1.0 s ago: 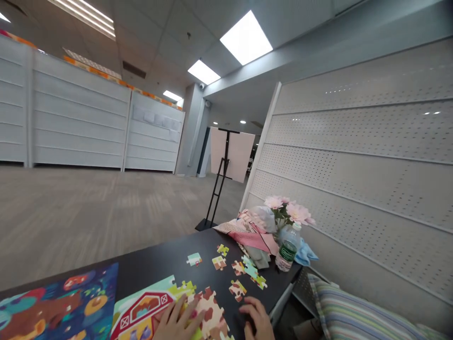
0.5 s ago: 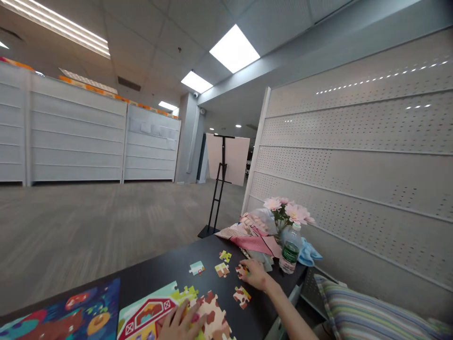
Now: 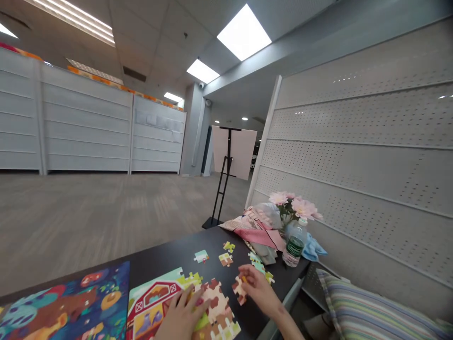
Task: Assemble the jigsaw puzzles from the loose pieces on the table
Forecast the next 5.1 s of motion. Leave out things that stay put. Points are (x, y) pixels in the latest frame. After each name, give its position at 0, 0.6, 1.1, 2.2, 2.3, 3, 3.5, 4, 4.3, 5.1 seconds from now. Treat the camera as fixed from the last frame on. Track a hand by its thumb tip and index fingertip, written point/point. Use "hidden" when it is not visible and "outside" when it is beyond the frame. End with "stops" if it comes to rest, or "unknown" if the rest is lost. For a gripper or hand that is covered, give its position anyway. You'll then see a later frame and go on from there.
pink and brown puzzle piece: (243, 278) (242, 287) hidden (260, 287) stops
green, cream and brown puzzle piece: (226, 259) (226, 259) (226, 259) (231, 260) (237, 258) (239, 309) hidden hidden hidden hidden
dark brown, pink and green puzzle piece: (239, 292) (239, 292) (242, 280) (229, 280) (229, 280) (229, 280) (229, 278) (230, 287) (230, 289) (232, 294)
left hand: (204, 335)/(213, 302) (201, 334)/(213, 302) (196, 316)/(213, 302) unknown
right hand: (242, 283)/(237, 272) (241, 295)/(239, 286) (255, 281)/(248, 269) (226, 254)/(227, 252) (232, 257)/(233, 258) (241, 306)/(239, 305) (231, 281)/(230, 265) (230, 289)/(229, 283) (235, 293)/(232, 287) (242, 289)/(236, 288)

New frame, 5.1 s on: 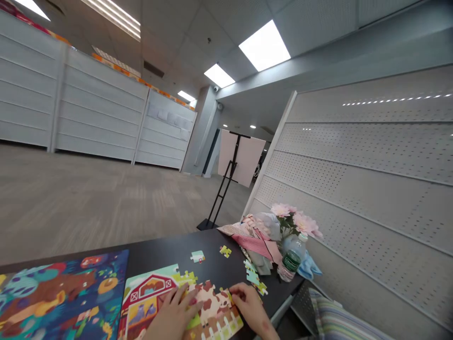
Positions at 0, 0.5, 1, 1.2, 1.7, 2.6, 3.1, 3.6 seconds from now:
dark brown, pink and green puzzle piece: (225, 298) (226, 294) (221, 289) (224, 290) (229, 289) (231, 285) (214, 284) (218, 284)
left hand: outside/(207, 305) (196, 337)/(207, 304) (194, 314)/(207, 305) (207, 315)/(215, 302) (203, 321)/(212, 288) (205, 317)/(211, 311) (205, 315)/(211, 312) (202, 317)/(208, 313)
right hand: (235, 295)/(229, 293) (228, 299)/(227, 293) (222, 282)/(225, 281) (223, 287)/(229, 288) (226, 286)/(230, 286) (234, 278)/(233, 277) (219, 278)/(220, 277) (229, 273)/(227, 276)

